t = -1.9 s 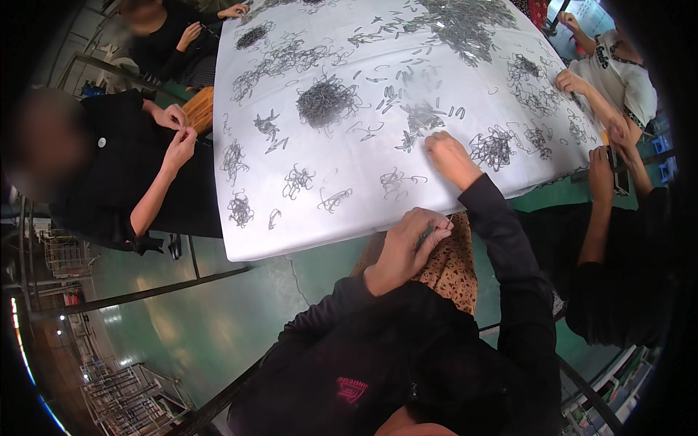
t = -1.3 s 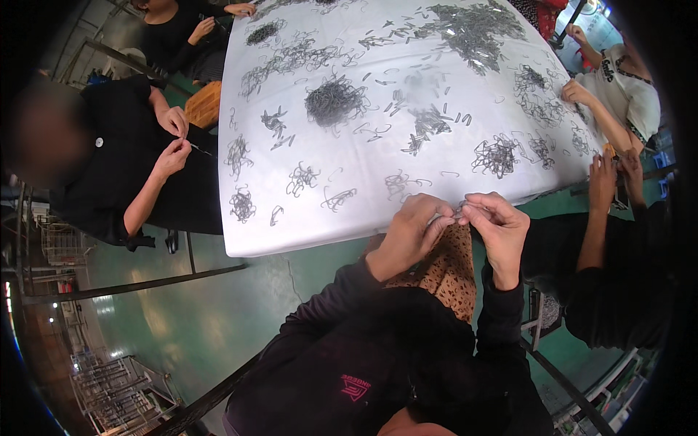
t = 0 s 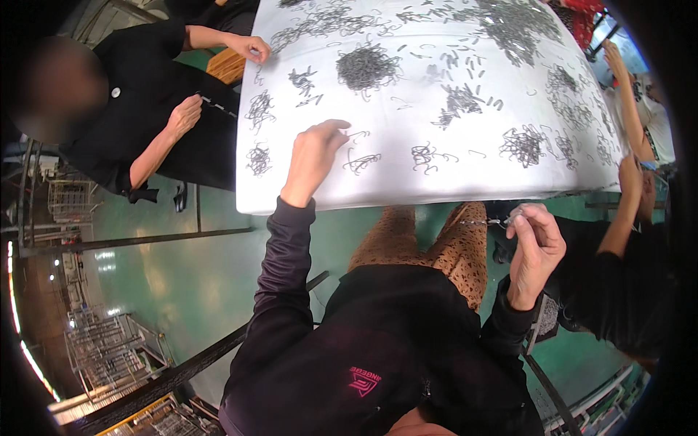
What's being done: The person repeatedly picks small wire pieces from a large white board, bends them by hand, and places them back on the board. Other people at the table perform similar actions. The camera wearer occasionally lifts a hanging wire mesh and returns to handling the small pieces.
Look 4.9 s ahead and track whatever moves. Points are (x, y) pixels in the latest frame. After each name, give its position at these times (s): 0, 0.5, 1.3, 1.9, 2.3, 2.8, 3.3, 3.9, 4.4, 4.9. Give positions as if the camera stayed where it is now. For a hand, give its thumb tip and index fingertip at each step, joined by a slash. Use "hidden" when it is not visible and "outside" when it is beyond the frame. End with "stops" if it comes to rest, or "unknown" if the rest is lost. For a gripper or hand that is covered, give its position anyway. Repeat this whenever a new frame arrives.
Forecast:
chain of wire hooks and metal clips: (482, 222) (467, 210) (469, 211) (480, 210) (478, 210) (470, 204) (463, 191) (472, 188) (486, 196) (484, 204)
small flat metal clip: hidden hidden hidden hidden hidden (446, 107) (457, 128) (480, 177) hidden hidden
left hand: (344, 138)/(347, 128) (330, 165)/(330, 150) (403, 98)/(401, 95) (469, 171)/(470, 166) (481, 196)/(479, 187) (466, 199)/(462, 196) (461, 192)/(459, 188) (462, 193)/(463, 183) (413, 104)/(408, 100) (489, 187)/(491, 183)
right hand: (514, 218)/(522, 207) (502, 217)/(510, 201) (484, 213)/(489, 202) (493, 204)/(495, 192) (488, 206)/(491, 197) (451, 111)/(452, 109) (462, 142)/(461, 133) (486, 180)/(487, 166) (493, 199)/(496, 185) (493, 198)/(497, 184)

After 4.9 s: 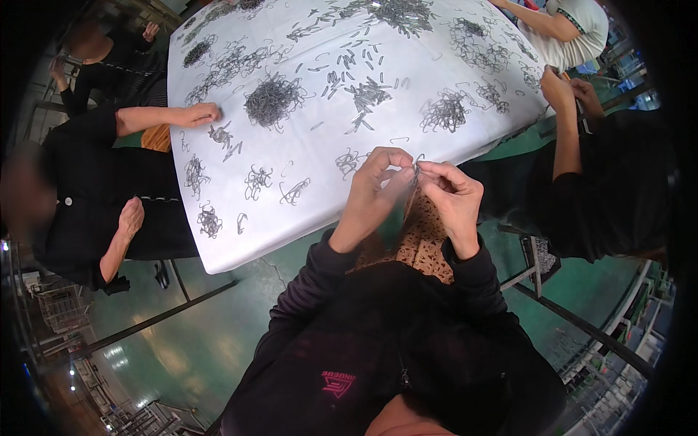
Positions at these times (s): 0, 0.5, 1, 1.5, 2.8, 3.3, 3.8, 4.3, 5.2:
chain of wire hooks and metal clips: (413, 187) (409, 175) (398, 185) (406, 178) (406, 195) (405, 194) (417, 184) (399, 196) (413, 179)
left hand: (409, 170)/(412, 165) (402, 174)/(402, 170) (387, 185)/(386, 182) (396, 180)/(396, 173) (274, 124)/(273, 122) (398, 182)/(400, 176) (404, 183)/(404, 180) (393, 195)/(394, 193) (405, 187)/(402, 179)
right hand: (421, 178)/(420, 163) (420, 173)/(421, 159) (373, 125)/(369, 122) (415, 169)/(408, 155) (411, 180)/(407, 168) (416, 185)/(413, 177) (423, 164)/(420, 148) (358, 143)/(349, 138) (418, 174)/(415, 155)

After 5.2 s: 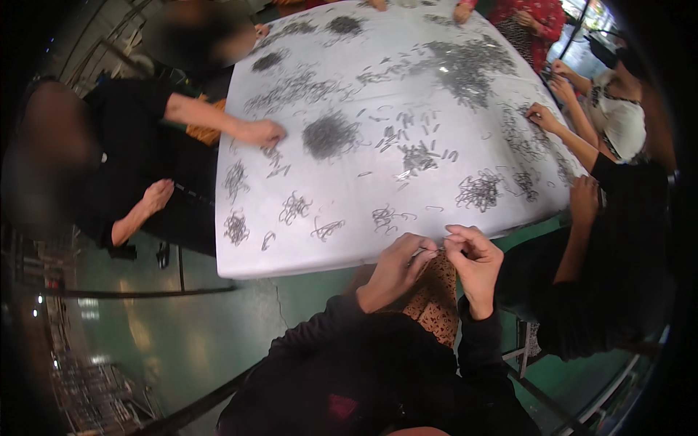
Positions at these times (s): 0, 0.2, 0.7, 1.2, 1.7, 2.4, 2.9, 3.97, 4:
chain of wire hooks and metal clips: (440, 249) (440, 250) (442, 251) (429, 256) (430, 261) (450, 251) (435, 252) (445, 253) (443, 254)
left hand: (431, 254)/(430, 246) (433, 256)/(431, 247) (333, 159)/(328, 161) (313, 153)/(312, 154) (433, 252)/(433, 246) (440, 252)/(440, 249) (427, 249)/(427, 246) (369, 171)/(365, 170) (361, 164)/(357, 164)
right hand: (446, 246)/(448, 228) (447, 248)/(449, 235) (455, 247)/(456, 239) (450, 242)/(448, 234) (447, 253)/(446, 243) (460, 246)/(460, 235) (406, 192)/(404, 192) (461, 251)/(466, 245) (460, 252)/(466, 246)

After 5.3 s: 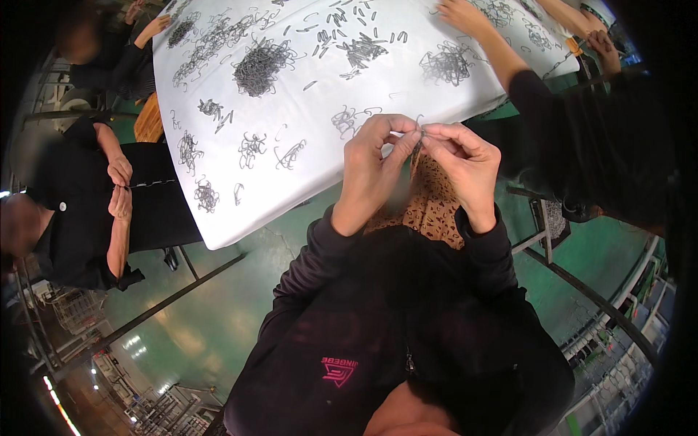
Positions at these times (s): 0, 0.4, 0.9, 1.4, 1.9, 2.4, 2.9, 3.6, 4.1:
chain of wire hooks and metal clips: (418, 147) (419, 137) (417, 147) (419, 128) (424, 129) (414, 137) (418, 135) (432, 125) (422, 145)
left hand: (414, 134)/(410, 127) (414, 139)/(414, 137) (410, 146)/(410, 141) (417, 136)/(413, 127) (413, 136)/(408, 123) (295, 65)/(297, 62) (385, 74)/(389, 72) (416, 130)/(415, 126) (415, 146)/(413, 142)
right hand: (426, 143)/(426, 126) (419, 87)/(413, 76) (352, 77)/(351, 76) (423, 110)/(414, 94) (435, 123)/(435, 112) (440, 133)/(438, 119) (433, 121)/(431, 107) (443, 105)/(441, 88) (365, 87)/(361, 85)

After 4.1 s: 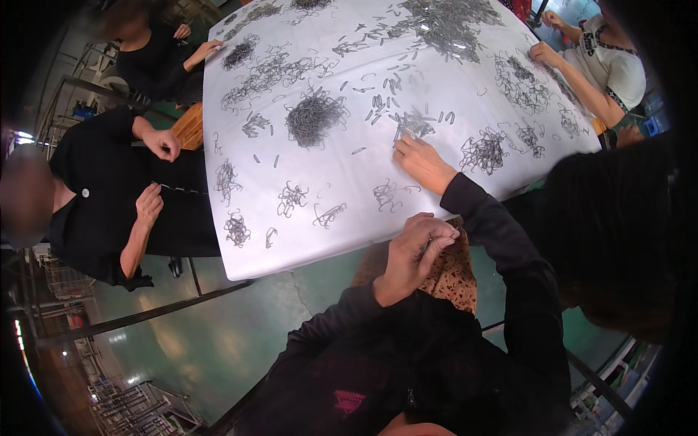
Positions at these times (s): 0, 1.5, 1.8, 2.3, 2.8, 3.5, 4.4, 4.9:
chain of wire hooks and metal clips: (454, 238) (444, 224) (450, 227) (447, 229) (462, 230) (573, 389) hidden hidden
left hand: (447, 237)/(446, 234) (351, 129)/(347, 123) (334, 119)/(335, 116) (433, 197)/(435, 189) (467, 218)/(466, 208) unknown
right hand: (408, 161)/(404, 158) (465, 223)/(470, 212) (467, 227)/(471, 215) (463, 221)/(462, 207) (473, 223)/(475, 206) unknown

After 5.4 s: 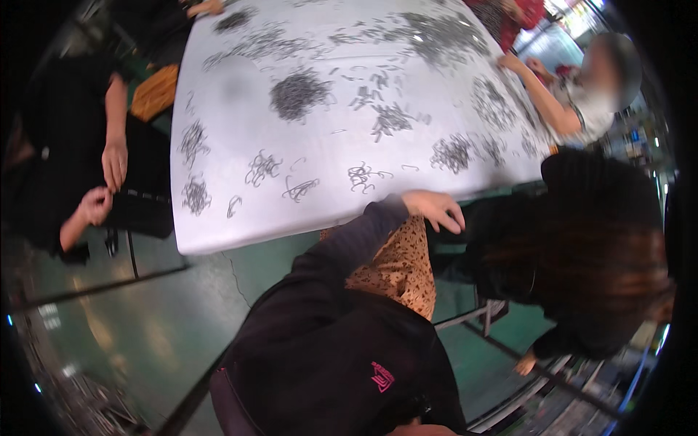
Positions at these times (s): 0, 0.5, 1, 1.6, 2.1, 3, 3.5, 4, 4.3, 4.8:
short chain of wire hooks and metal clips: hidden hidden hidden (380, 138) (381, 160) (380, 159) (405, 153) (427, 148) (427, 160) (439, 172)
left hand: (455, 230)/(456, 226) (325, 101)/(327, 100) (345, 82)/(345, 78) (376, 136)/(376, 138) (377, 153)/(378, 154) (382, 160)/(378, 159) (394, 157)/(389, 149) (336, 90)/(333, 91) (334, 85)/(332, 84) (331, 90)/(324, 87)

